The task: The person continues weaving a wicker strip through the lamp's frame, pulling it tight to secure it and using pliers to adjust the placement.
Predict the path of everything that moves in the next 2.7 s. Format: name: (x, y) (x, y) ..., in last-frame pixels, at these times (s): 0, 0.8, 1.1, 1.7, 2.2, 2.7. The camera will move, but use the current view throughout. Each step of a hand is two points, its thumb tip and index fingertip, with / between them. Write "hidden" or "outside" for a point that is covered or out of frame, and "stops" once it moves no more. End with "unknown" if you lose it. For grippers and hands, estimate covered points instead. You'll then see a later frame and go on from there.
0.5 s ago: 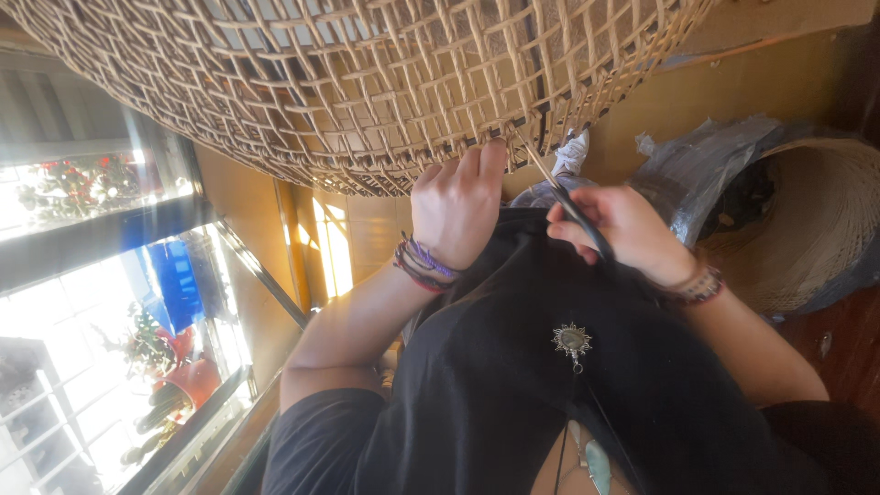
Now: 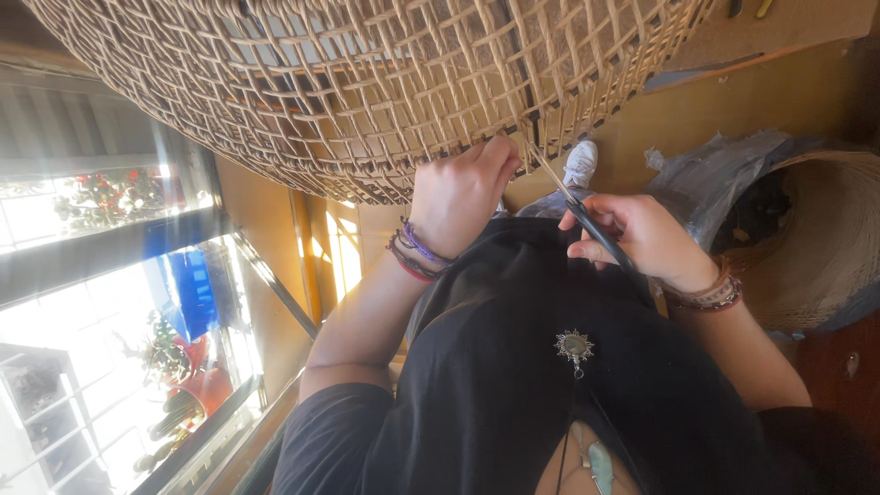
black-handled scissors: (573, 202) outside (840, 52) outside outside outside
yellow and black pliers: (752, 5) (752, 5) outside (744, 4) (781, 104) (743, 119)
left hand: (513, 161)/(506, 162) (731, 78)/(746, 52) (686, 55)/(679, 18) (740, 64)/(728, 31) (795, 124)/(778, 90) (774, 131)/(762, 98)
right hand: (567, 255)/(569, 235) (723, 155)/(731, 118) (725, 166)/(743, 132) (765, 83)/(791, 28) (797, 71)/(769, 70) (716, 167)/(762, 85)

